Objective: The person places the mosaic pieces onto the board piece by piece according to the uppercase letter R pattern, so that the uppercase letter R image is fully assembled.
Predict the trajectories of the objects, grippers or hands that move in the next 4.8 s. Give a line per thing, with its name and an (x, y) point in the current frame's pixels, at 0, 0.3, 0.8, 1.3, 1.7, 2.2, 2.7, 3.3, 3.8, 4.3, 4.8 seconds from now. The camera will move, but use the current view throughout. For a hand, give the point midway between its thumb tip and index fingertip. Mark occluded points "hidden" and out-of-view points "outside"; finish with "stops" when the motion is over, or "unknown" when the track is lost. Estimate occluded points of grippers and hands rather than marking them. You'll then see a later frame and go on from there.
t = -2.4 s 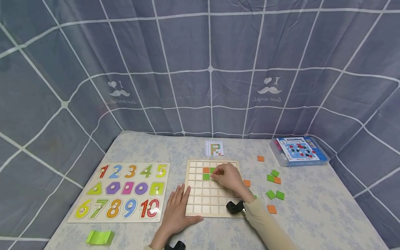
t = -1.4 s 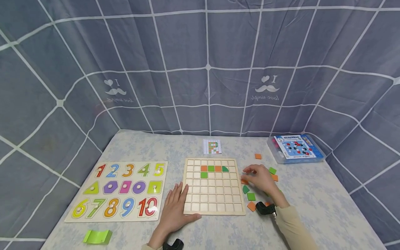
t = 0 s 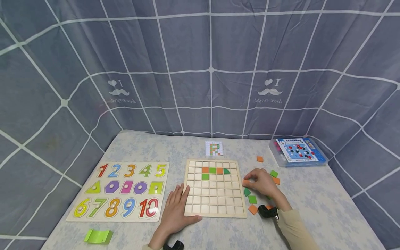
orange square mosaic tile: (246, 183) (246, 182) (246, 182) (246, 181) (230, 179) (210, 181) (205, 183) stops
right hand: (242, 182) (242, 183) (243, 183) (241, 181) (225, 181) (206, 183) (202, 184) (204, 183) (204, 184) (206, 185) (225, 187)

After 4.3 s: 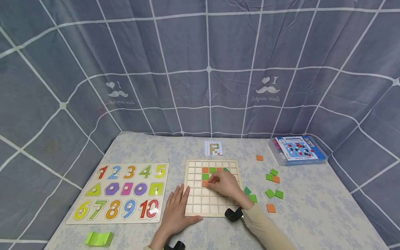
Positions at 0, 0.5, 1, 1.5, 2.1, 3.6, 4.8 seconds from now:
green square mosaic tile: (253, 199) (253, 199) (253, 199) (253, 199) (252, 196) (254, 197) (208, 190)
right hand: (206, 185) (225, 186) (242, 192) (247, 195) (249, 197) (250, 199) (207, 192)

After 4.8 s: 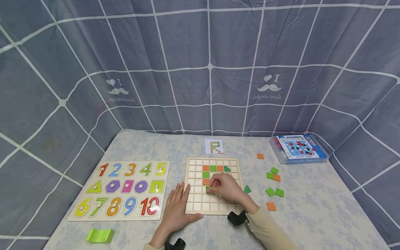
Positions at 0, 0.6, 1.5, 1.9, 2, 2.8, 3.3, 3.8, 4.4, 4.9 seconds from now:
right hand: (207, 190) (204, 189) (205, 190) (208, 191) (211, 191) (244, 195) (249, 199) (250, 203) (252, 207) (251, 207)

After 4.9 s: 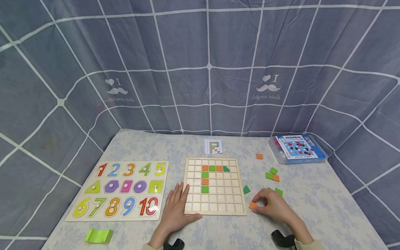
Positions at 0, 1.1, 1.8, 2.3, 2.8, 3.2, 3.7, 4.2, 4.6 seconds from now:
orange square mosaic tile: (253, 206) (254, 205) (230, 192) (210, 191) (205, 194) (204, 197) stops
right hand: (250, 207) (251, 206) (228, 194) (207, 193) (202, 195) (202, 196) (203, 198) stops

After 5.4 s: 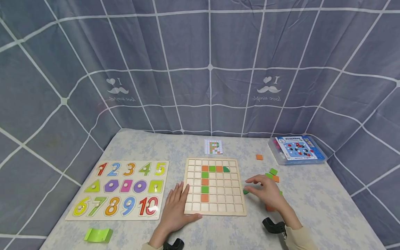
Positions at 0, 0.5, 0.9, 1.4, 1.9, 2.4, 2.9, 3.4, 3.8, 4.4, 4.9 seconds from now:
green square mosaic tile: (269, 192) (269, 192) (269, 192) (269, 192) (269, 192) (269, 192) (269, 192) (269, 192) (268, 192) (249, 191) (219, 195)
right hand: (243, 186) (260, 187) (265, 190) (266, 193) (265, 194) (266, 194) (265, 194) (265, 194) (265, 193) (246, 194) (216, 198)

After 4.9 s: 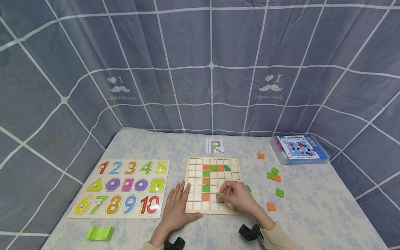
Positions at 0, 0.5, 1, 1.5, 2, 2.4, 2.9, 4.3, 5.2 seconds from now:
green square mosaic tile: (220, 195) (205, 201) (205, 205) stops
right hand: (217, 197) (202, 204) (202, 206) (203, 207) (204, 208) (206, 206) (232, 189) (277, 189) (278, 195)

